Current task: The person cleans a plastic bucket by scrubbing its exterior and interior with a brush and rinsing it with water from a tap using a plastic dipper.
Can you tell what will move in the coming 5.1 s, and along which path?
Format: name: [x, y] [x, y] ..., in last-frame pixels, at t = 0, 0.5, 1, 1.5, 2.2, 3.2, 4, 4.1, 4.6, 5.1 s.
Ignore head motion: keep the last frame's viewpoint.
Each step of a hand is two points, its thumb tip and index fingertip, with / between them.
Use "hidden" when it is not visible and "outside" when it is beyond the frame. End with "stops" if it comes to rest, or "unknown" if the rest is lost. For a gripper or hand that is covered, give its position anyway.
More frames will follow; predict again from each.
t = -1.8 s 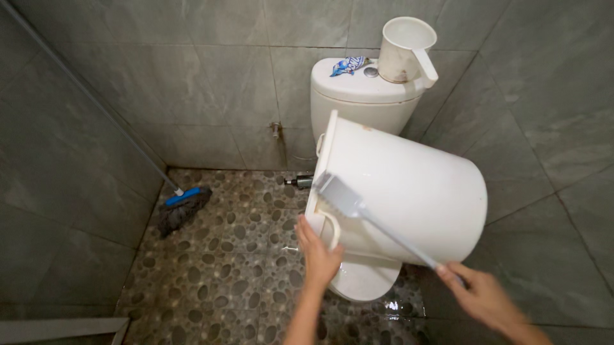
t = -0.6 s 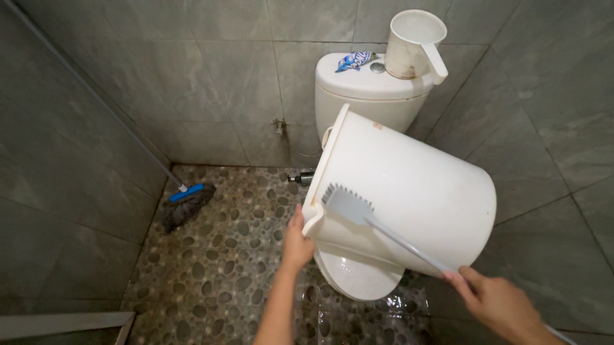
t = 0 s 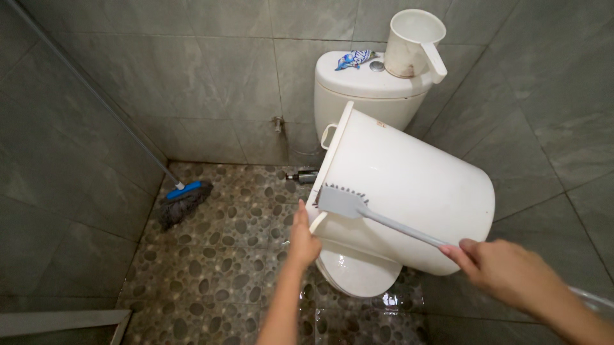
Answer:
large white plastic bucket: [400, 191] [400, 190] [402, 189] [400, 186] [406, 184] [415, 201] [423, 219] [426, 223] stops
grey long-handled scrub brush: [400, 227] [412, 223] [406, 224] [396, 252] [428, 237] [405, 284] [371, 323] [382, 329] [362, 337] [383, 330]
left hand: [311, 235]/[299, 198] [319, 237]/[299, 200] [322, 239]/[300, 202] [329, 225]/[303, 195] [338, 223]/[331, 210] [350, 231]/[340, 240] [334, 245]/[329, 248] stops
right hand: [447, 251]/[472, 272] [455, 247]/[482, 264] [468, 257]/[495, 282] [461, 292]/[467, 302] [481, 300]/[481, 303] outside outside outside outside outside

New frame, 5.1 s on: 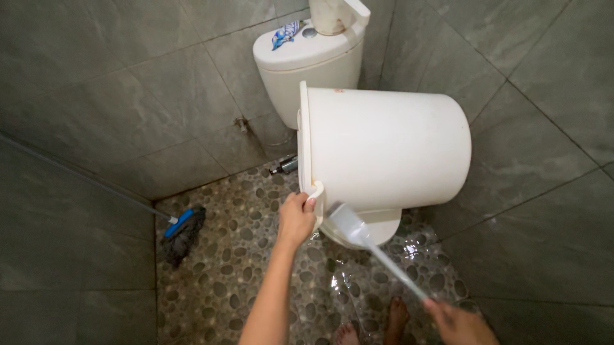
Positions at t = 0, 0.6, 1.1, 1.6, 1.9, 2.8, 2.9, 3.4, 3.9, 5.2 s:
large white plastic bucket: [383, 150] [382, 153] [379, 146] [382, 139] [367, 144] [288, 172] [286, 171] [302, 164] [332, 142] [331, 138]
grey long-handled scrub brush: [387, 262] [399, 250] [415, 222] [402, 224] [429, 196] [429, 170] [425, 174] [421, 167] [455, 148] [292, 149]
left hand: [312, 200]/[309, 203] [315, 194]/[311, 200] [312, 198]/[296, 178] [348, 180]/[331, 165] [368, 153]/[356, 145] [361, 117]/[343, 115] [372, 120]/[352, 119] [387, 177]/[374, 133] [427, 182]/[410, 146] [249, 164]/[229, 142]
right hand: [431, 301]/[434, 301] [448, 302]/[452, 308] [449, 279]/[446, 281] [444, 276]/[446, 281] [470, 259]/[472, 260] [463, 223]/[458, 228] [460, 220]/[456, 221] [462, 216]/[456, 219] [492, 187]/[507, 194] [305, 161]/[325, 173]

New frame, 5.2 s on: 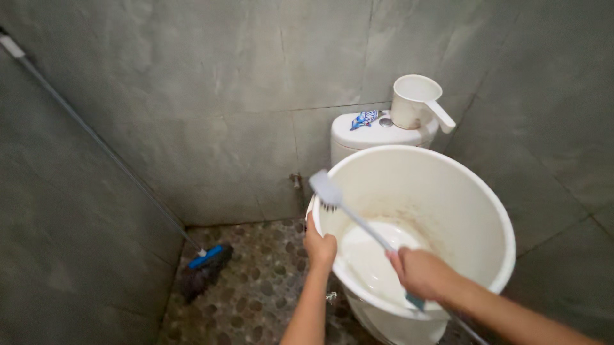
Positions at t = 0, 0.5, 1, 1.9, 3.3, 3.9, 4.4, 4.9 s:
large white plastic bucket: [411, 232] [414, 231] [413, 231] [423, 228] [437, 234] [365, 238] [440, 237] [457, 251]
grey long-handled scrub brush: [376, 237] [384, 222] [485, 203] [403, 228] [533, 298] [454, 329] [483, 309] [488, 320]
left hand: [326, 237]/[311, 211] [336, 241]/[316, 212] [337, 245]/[319, 219] [348, 240]/[327, 213] [360, 218]/[351, 183] [374, 234]/[391, 199] [383, 203]/[406, 163] [395, 210]/[426, 169]
right hand: [390, 254]/[404, 268] [391, 225]/[401, 246] [497, 226]/[508, 247] [403, 236]/[416, 264] [541, 326]/[549, 328] [459, 341]/[460, 326] [485, 327]/[482, 303] outside/[511, 319]

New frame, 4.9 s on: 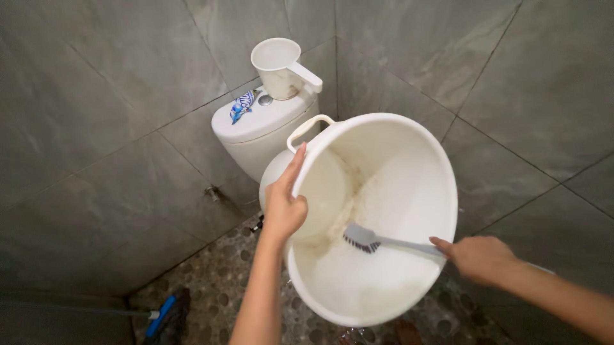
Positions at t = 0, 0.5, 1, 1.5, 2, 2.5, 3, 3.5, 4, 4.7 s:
large white plastic bucket: [363, 217] [360, 210] [357, 209] [360, 207] [362, 204] [363, 205] [367, 209] [364, 204] [351, 207] [337, 205]
grey long-handled scrub brush: [420, 248] [370, 253] [375, 234] [344, 258] [368, 239] [381, 225] [358, 249] [372, 255] [367, 278] [335, 277]
left hand: [292, 201]/[302, 146] [296, 194]/[310, 145] [295, 192]/[309, 142] [305, 189]/[323, 139] [311, 186]/[327, 136] [314, 186]/[331, 136] [313, 186]/[332, 137] [302, 180]/[319, 133] [266, 202]/[268, 151] [253, 200]/[240, 164]
right hand: [450, 258]/[436, 238] [387, 272]/[383, 253] [386, 256]/[385, 241] [367, 271]/[361, 251] [382, 251]/[382, 243] [391, 246]/[390, 237] [375, 268]/[371, 248] [403, 280]/[387, 254] [388, 297]/[375, 279] [361, 293]/[348, 290]

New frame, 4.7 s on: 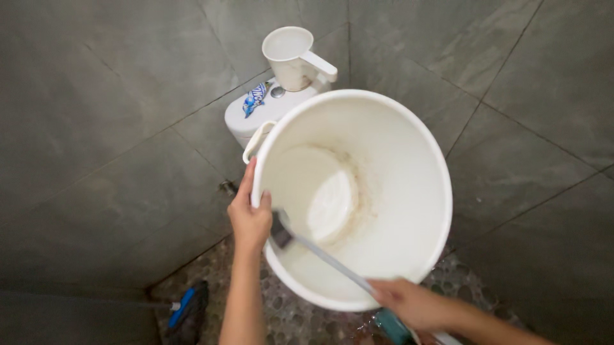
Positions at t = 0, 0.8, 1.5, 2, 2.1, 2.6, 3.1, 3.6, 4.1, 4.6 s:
large white plastic bucket: [351, 200] [355, 176] [356, 169] [354, 167] [360, 172] [361, 171] [358, 181] stops
grey long-handled scrub brush: [349, 274] [357, 248] [362, 241] [362, 229] [368, 212] [364, 214] [389, 163] [376, 174] [381, 171] [375, 164]
left hand: [265, 194]/[251, 158] [284, 157]/[263, 129] [287, 142]/[269, 117] [285, 146]/[268, 119] [298, 146]/[278, 116] [296, 156]/[282, 117] [301, 170]/[289, 123] [303, 169]/[288, 121] [301, 170]/[291, 120] [295, 173]/[279, 124]
right hand: [376, 292]/[362, 287] [391, 298]/[380, 265] [395, 298]/[392, 278] [382, 304]/[368, 259] [382, 263]/[385, 250] [375, 243]/[379, 239] [393, 177]/[380, 184] [382, 196]/[375, 199] [391, 186]/[377, 190] [374, 179]/[370, 193]

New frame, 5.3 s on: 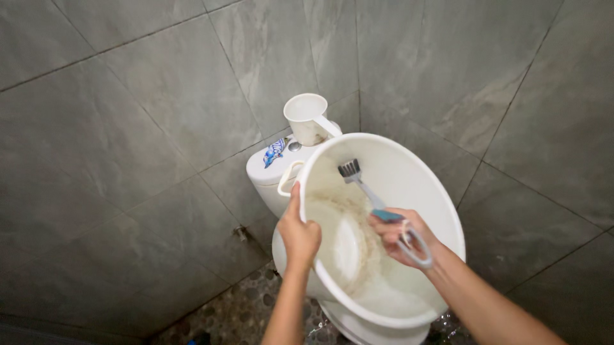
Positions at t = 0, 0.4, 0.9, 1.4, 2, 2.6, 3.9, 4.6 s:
large white plastic bucket: [372, 231] [366, 227] [373, 234] [377, 229] [391, 224] [401, 227] stops
grey long-handled scrub brush: [378, 205] [365, 200] [340, 258] [366, 233] [374, 234] [442, 205] [435, 242] [458, 240]
left hand: [306, 222]/[297, 180] [297, 223]/[287, 183] [307, 223]/[301, 181] [302, 221]/[295, 181] [325, 217]/[316, 178] [335, 207]/[333, 166] [343, 208]/[340, 167] [341, 213]/[336, 173]
right hand: [376, 210]/[362, 219] [363, 212]/[362, 220] [351, 255]/[347, 269] [376, 249]/[376, 255] [386, 239]/[382, 254] [465, 212]/[464, 208] [457, 247]/[443, 238] [497, 260]/[472, 250]

